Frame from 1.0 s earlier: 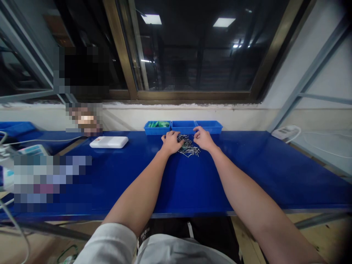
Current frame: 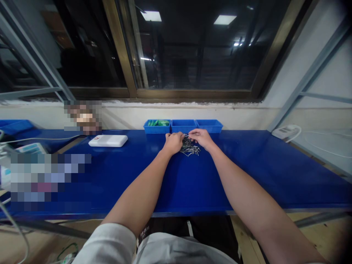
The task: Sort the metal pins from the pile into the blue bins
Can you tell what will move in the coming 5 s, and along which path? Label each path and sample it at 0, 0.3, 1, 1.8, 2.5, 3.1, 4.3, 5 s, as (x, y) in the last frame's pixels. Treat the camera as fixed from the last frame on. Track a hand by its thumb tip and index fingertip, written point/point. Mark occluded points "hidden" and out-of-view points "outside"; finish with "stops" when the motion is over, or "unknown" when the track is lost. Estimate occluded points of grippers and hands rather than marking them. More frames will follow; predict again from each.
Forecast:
small metal pin: hidden hidden hidden hidden hidden (188, 137) (199, 128) (202, 126)
left hand: (183, 136)/(183, 139) (184, 135)/(185, 137) (178, 135)/(177, 133) (179, 137)/(176, 134) (184, 140)/(179, 139) (186, 139)/(188, 136) (177, 135)/(175, 132) (176, 136)/(174, 133)
right hand: (189, 136)/(189, 135) (193, 134)/(191, 133) (202, 130)/(204, 124) (197, 136)/(197, 135) (192, 145)/(191, 145) (191, 138)/(190, 140) (200, 130)/(200, 125) (204, 129)/(203, 125)

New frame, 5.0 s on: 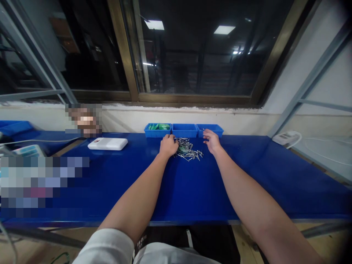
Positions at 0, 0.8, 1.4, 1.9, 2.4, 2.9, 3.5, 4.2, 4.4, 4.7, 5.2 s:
left hand: (177, 140)/(175, 137) (180, 139)/(180, 135) (189, 140)/(190, 140) (183, 140)/(182, 135) (179, 140)/(177, 136) (180, 142)/(178, 138) (183, 143)/(180, 140) (184, 143)/(180, 140) (185, 142)/(184, 137) (190, 143)/(190, 141) (188, 141)/(188, 141)
right hand: (205, 134)/(204, 129) (202, 134)/(204, 134) (191, 140)/(191, 138) (199, 137)/(196, 135) (206, 134)/(203, 129) (200, 135)/(198, 128) (195, 144)/(192, 142) (191, 147)/(192, 148) (191, 142)/(192, 144) (190, 139)/(191, 142) (192, 136)/(191, 138)

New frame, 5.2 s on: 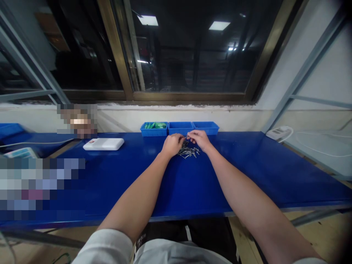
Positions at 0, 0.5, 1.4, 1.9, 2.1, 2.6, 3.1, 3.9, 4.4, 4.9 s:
left hand: (184, 139)/(184, 138) (174, 136)/(173, 132) (180, 142)/(179, 139) (179, 143)/(181, 141) (179, 143)/(181, 140) (180, 143)/(181, 140) (180, 142)/(180, 138) (183, 138)/(184, 139) (182, 137)/(182, 131) (177, 138)/(177, 133)
right hand: (188, 134)/(187, 136) (194, 136)/(193, 126) (188, 144)/(186, 141) (187, 144)/(184, 145) (186, 145)/(184, 142) (186, 145)/(185, 142) (188, 142)/(188, 140) (186, 136)/(186, 136) (190, 135)/(188, 132) (197, 136)/(198, 126)

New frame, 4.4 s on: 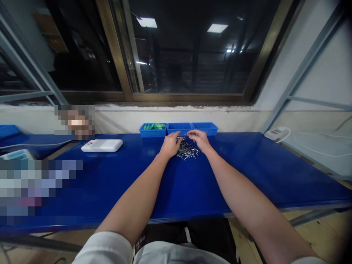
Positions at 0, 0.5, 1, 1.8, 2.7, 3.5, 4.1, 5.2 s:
left hand: (181, 138)/(181, 132) (176, 139)/(176, 135) (176, 140)/(176, 137) (183, 141)/(184, 137) (182, 139)/(182, 138) (179, 141)/(178, 137) (180, 142)/(179, 139) (183, 140)/(184, 142)
right hand: (189, 136)/(187, 134) (196, 137)/(197, 127) (196, 138)/(194, 132) (189, 139)/(189, 142) (188, 135)/(187, 135) (197, 134)/(201, 124) (191, 149)/(190, 149) (186, 140)/(187, 140)

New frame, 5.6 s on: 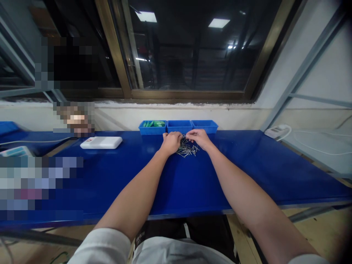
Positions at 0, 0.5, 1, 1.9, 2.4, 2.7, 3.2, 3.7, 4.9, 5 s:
left hand: (181, 136)/(182, 138) (175, 136)/(177, 134) (176, 139)/(178, 136) (184, 140)/(184, 140) (182, 137)/(183, 138) (175, 134)/(176, 131) (176, 136)/(177, 133) (180, 140)/(181, 137) (185, 140)/(186, 139) (184, 138)/(185, 139)
right hand: (187, 136)/(186, 136) (203, 126)/(204, 120) (190, 143)/(189, 143) (186, 141)/(185, 140) (186, 138)/(185, 136) (190, 132)/(188, 126) (193, 133)/(190, 127) (187, 143)/(185, 142) (188, 137)/(186, 138) (187, 137)/(185, 137)

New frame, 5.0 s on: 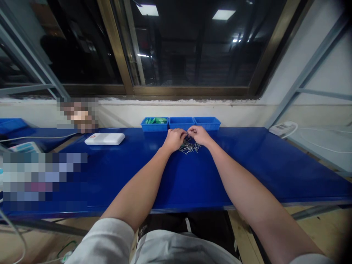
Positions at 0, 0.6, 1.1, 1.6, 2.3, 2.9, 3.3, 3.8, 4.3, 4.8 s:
left hand: (186, 135)/(187, 135) (182, 130)/(183, 132) (180, 132)/(182, 131) (181, 135)/(181, 132) (187, 137)/(188, 135) (187, 133)/(187, 133) (187, 132)/(186, 131) (182, 132)/(181, 130) (183, 134)/(182, 132) (185, 138)/(184, 132)
right hand: (189, 133)/(187, 134) (190, 130)/(190, 128) (194, 127)/(194, 119) (190, 141)/(188, 139) (189, 137)/(188, 139) (187, 133)/(188, 134) (190, 130)/(189, 129) (199, 117)/(192, 119) (192, 133)/(192, 133) (191, 139)/(191, 140)

